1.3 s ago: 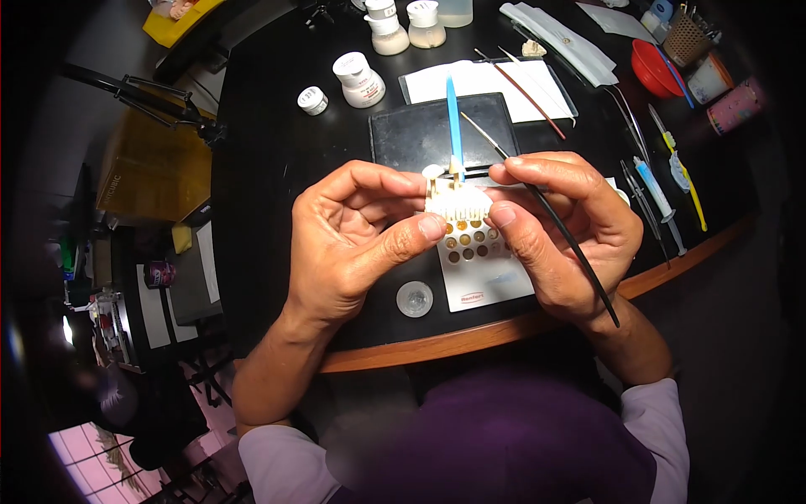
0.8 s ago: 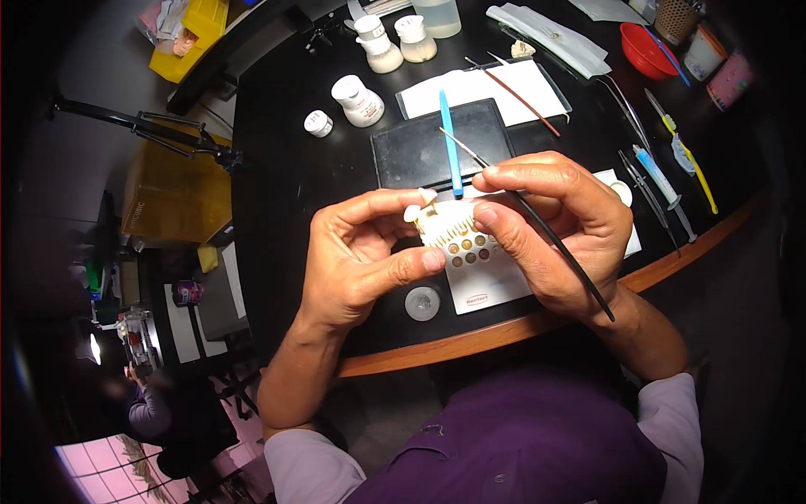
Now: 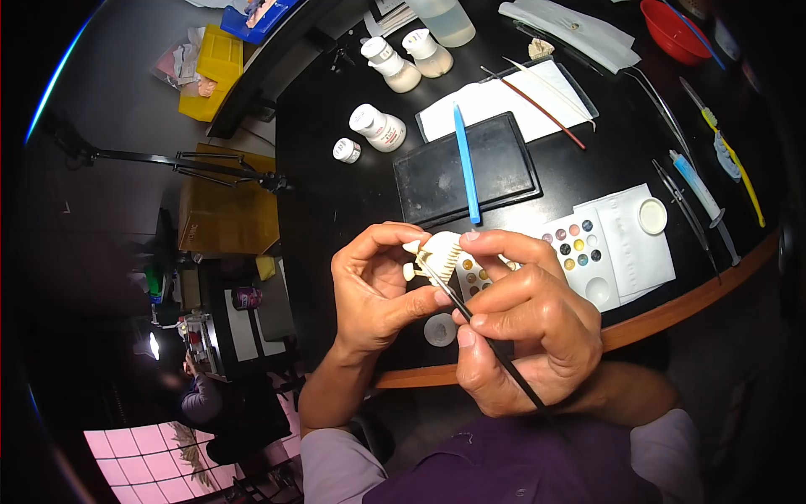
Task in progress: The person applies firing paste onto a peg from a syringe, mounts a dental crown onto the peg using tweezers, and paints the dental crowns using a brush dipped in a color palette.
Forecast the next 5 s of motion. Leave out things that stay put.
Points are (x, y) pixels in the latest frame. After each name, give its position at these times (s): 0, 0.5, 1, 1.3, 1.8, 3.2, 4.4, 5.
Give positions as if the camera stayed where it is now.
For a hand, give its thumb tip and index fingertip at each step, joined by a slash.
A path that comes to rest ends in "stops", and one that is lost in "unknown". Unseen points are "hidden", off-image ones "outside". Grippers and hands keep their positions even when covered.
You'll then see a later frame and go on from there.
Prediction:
black fine paintbrush: (485, 338) (486, 351) (481, 351) (482, 352) (483, 356) (480, 356) (477, 356) (499, 332)
left hand: (445, 301)/(421, 236) (452, 301)/(422, 237) (450, 302)/(421, 237) (451, 301)/(421, 236) (451, 302)/(422, 237) (450, 298)/(421, 239) (457, 282)/(418, 249) (441, 275)/(406, 249)
right hand: (465, 328)/(483, 324) (461, 330)/(482, 340) (460, 332)/(479, 339) (460, 335)/(480, 342) (465, 339)/(483, 349) (462, 341)/(480, 349) (467, 352)/(473, 350) (492, 326)/(499, 314)

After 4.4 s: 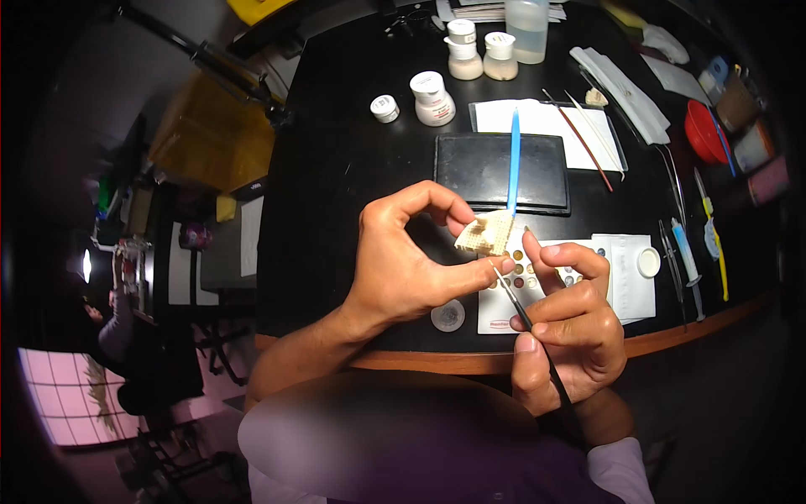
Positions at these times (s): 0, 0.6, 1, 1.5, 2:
honeycomb firing tray with crowns on pegs: (486, 233) (477, 230) (475, 227) stops
black fine paintbrush: (535, 338) (561, 317) (572, 324) (590, 328) (629, 292)
left hand: (500, 268)/(468, 224) (490, 256)/(455, 220) (485, 251)/(450, 220) (474, 243)/(445, 219) (478, 244)/(446, 214)
right hand: (520, 335)/(539, 331) (548, 313)/(570, 299) (562, 308)/(576, 300) (587, 316)/(590, 303) (637, 302)/(622, 288)

